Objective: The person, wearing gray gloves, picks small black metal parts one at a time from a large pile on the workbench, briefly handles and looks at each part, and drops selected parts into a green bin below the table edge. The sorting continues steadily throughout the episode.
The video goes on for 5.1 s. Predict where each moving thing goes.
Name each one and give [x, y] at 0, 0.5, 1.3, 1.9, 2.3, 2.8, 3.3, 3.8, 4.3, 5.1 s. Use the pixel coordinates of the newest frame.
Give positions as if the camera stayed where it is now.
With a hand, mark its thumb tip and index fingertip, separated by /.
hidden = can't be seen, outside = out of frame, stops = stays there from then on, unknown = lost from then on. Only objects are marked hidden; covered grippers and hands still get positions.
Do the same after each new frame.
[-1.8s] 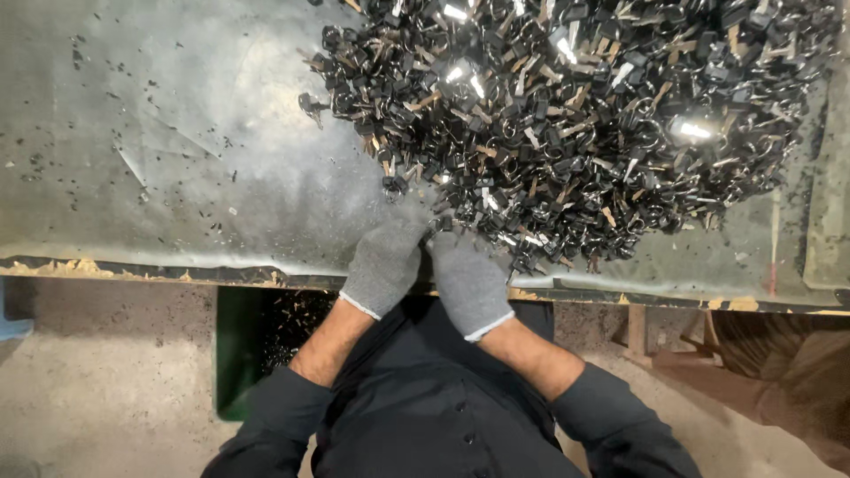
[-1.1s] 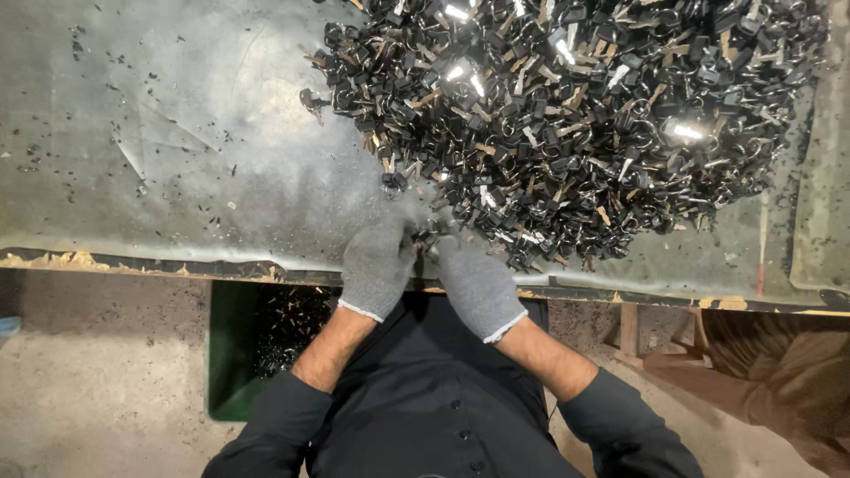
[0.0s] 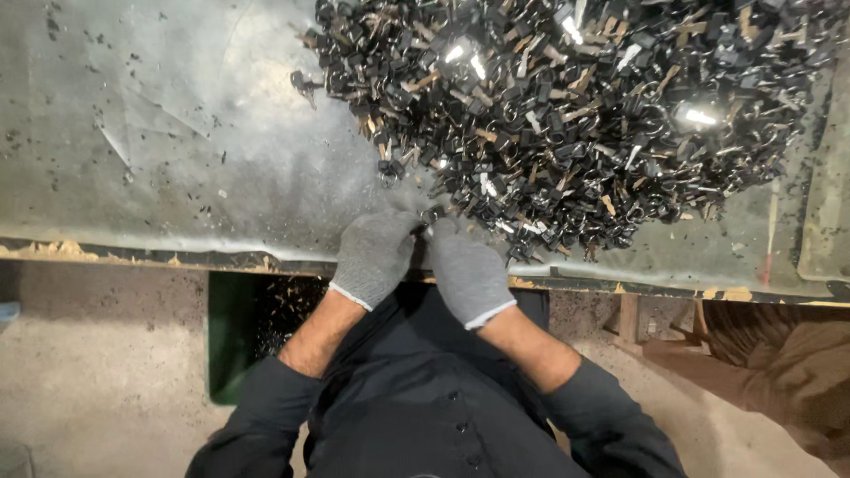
black-headed keys on a ring: [428, 219] [428, 240] hidden hidden hidden hidden hidden hidden hidden hidden
black-headed keys on a ring: [390, 169] [390, 169] [431, 221] [428, 215] [430, 215] [431, 223] hidden hidden hidden hidden
black-headed keys on a ring: hidden hidden hidden hidden hidden hidden hidden [443, 199] [429, 230] [421, 223]
left hand: [409, 237]/[413, 224] [421, 232]/[441, 217] [416, 236]/[416, 223] [411, 225]/[420, 209] [412, 234]/[414, 217] [412, 241]/[406, 245] [384, 227]/[389, 203] [448, 203]/[442, 182] [422, 230]/[421, 209] [407, 232]/[412, 188]
right hand: [431, 244]/[446, 240] [438, 287]/[440, 270] [439, 244]/[452, 234] [438, 246]/[445, 232] [435, 236]/[451, 223] [434, 252]/[448, 239] [438, 253]/[451, 224] [438, 265]/[449, 241] [440, 259]/[457, 220] [434, 243]/[447, 218]

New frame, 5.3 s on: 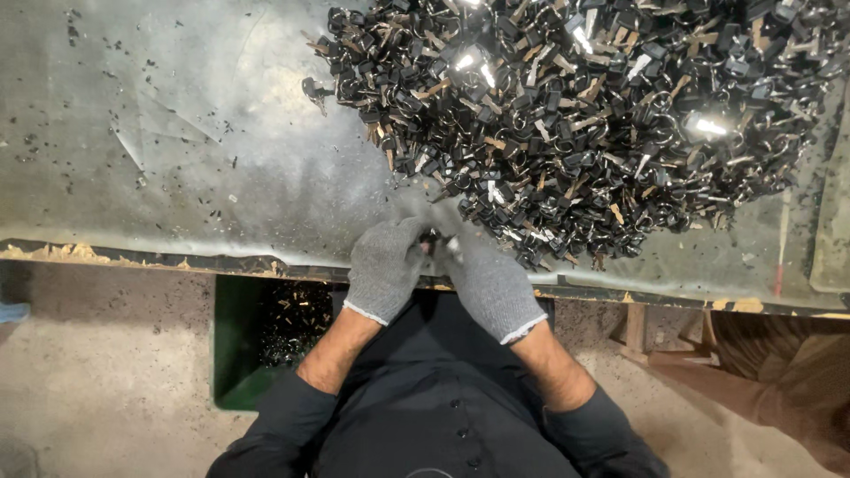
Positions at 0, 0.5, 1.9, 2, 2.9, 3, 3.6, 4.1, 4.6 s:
black-headed keys on a ring: [429, 238] [438, 226] [441, 214] [439, 219] [430, 228] [436, 233] [429, 227] hidden hidden
left hand: [423, 243]/[428, 219] [422, 244]/[419, 225] [412, 242]/[426, 218] [413, 243]/[418, 225] [415, 250]/[412, 247] [421, 254]/[416, 250] [419, 251]/[409, 254] [440, 235]/[446, 216] [421, 238]/[415, 231]
right hand: [449, 262]/[466, 240] [448, 245]/[465, 224] [442, 254]/[450, 238] [443, 242]/[456, 231] [443, 254]/[455, 234] [451, 256]/[463, 244] [450, 249]/[456, 222] [447, 269]/[453, 257] [450, 249]/[454, 239]

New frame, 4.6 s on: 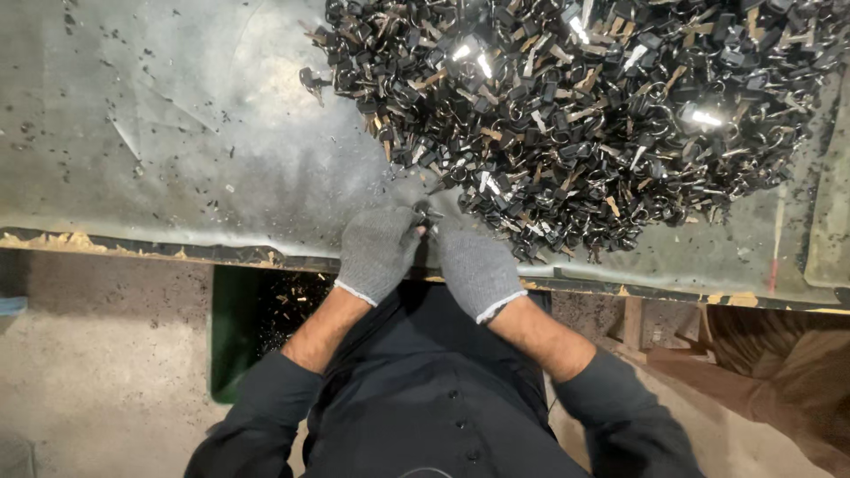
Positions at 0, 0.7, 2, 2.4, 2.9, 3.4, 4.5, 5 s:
black-headed keys on a ring: hidden hidden hidden hidden hidden hidden [412, 210] [414, 227]
left hand: [419, 230]/[413, 223] [409, 237]/[408, 232] [415, 233]/[416, 226] [415, 239]/[416, 230] [413, 238]/[415, 229] [410, 239]/[411, 227] [399, 246]/[408, 220] [397, 242]/[401, 227]
right hand: [447, 241]/[451, 231] [451, 247]/[451, 238] [447, 243]/[455, 229] [441, 251]/[441, 202] [439, 252]/[443, 201] [419, 259]/[427, 243] [413, 250]/[419, 233] [424, 254]/[425, 242]

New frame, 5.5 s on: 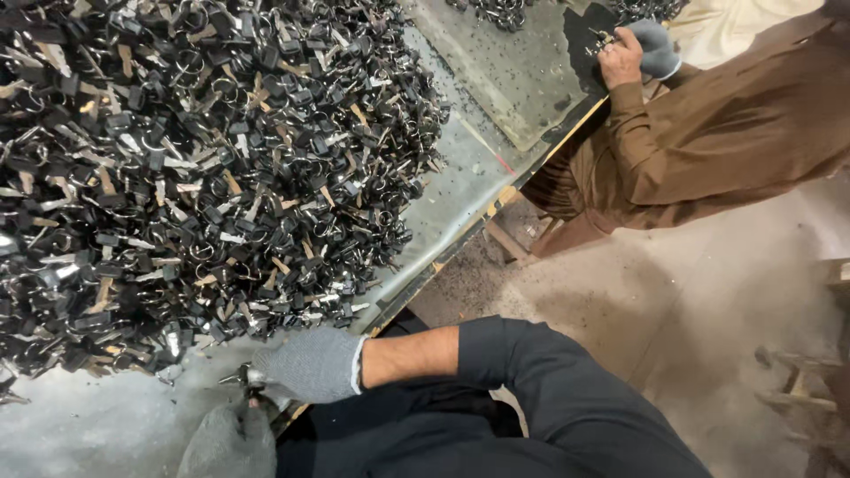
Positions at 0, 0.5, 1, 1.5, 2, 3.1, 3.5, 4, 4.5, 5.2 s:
black-headed keys on a ring: hidden hidden hidden [227, 362] [239, 353] [258, 362] [243, 389] hidden hidden hidden
left hand: [251, 396]/[241, 384] [242, 387]/[231, 385] [252, 383]/[247, 393] [234, 367]/[219, 353] [246, 380]/[232, 368] [252, 383]/[242, 391] [231, 421]/[228, 424] [231, 331]/[217, 323] [251, 377]/[199, 352] [248, 367]/[236, 364]
right hand: [281, 390]/[276, 370] [296, 375]/[279, 370] [279, 364]/[281, 347] [288, 405]/[282, 386] [272, 363]/[265, 337] [291, 370]/[287, 345] [281, 382]/[269, 355] [305, 386]/[301, 365] [280, 368]/[276, 339] [283, 351]/[284, 328]

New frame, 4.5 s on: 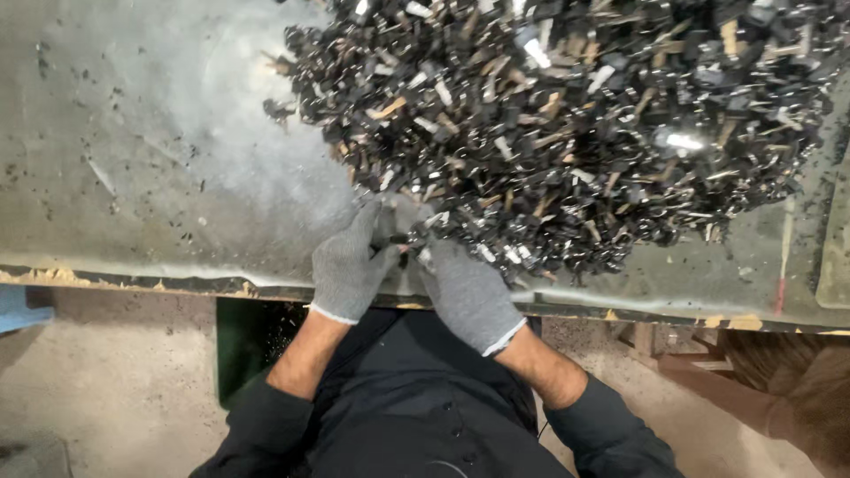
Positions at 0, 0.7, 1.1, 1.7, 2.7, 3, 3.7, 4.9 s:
black-headed keys on a ring: [413, 239] [423, 232] [408, 227] [406, 220] [416, 235] hidden hidden hidden
black-headed keys on a ring: hidden hidden hidden hidden hidden [423, 238] [419, 238] [406, 232]
left hand: [397, 255]/[386, 206] [403, 248]/[399, 238] [395, 246]/[398, 228] [388, 250]/[398, 225] [389, 264]/[398, 250] [419, 242]/[425, 223] [398, 251]/[408, 231] [392, 251]/[398, 244]
right hand: [422, 272]/[436, 247] [432, 260]/[447, 243] [435, 252]/[444, 220] [419, 255]/[430, 225] [424, 276]/[443, 258] [430, 272]/[448, 262] [423, 262]/[437, 249] [419, 259]/[419, 215]

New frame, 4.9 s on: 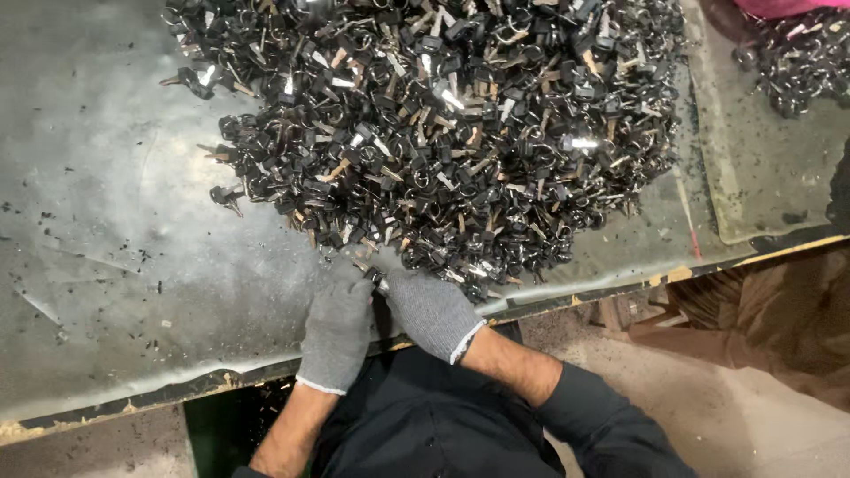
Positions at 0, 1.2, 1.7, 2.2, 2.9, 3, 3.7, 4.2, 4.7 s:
black-headed keys on a ring: hidden hidden hidden hidden hidden hidden hidden [376, 268] [368, 291]
left hand: [366, 298]/[370, 289] [367, 300]/[368, 289] [363, 302]/[371, 280] [368, 295]/[360, 287] [372, 304]/[365, 305] [371, 308]/[366, 309] [382, 309]/[370, 311] [364, 284]/[357, 270] [355, 304]/[370, 271]
right hand: [393, 297]/[382, 257] [394, 306]/[398, 286] [397, 302]/[400, 292] [398, 305]/[399, 269] [394, 301]/[405, 288] [401, 307]/[412, 299] [393, 301]/[383, 257] [402, 302]/[404, 281] [377, 316]/[388, 306]

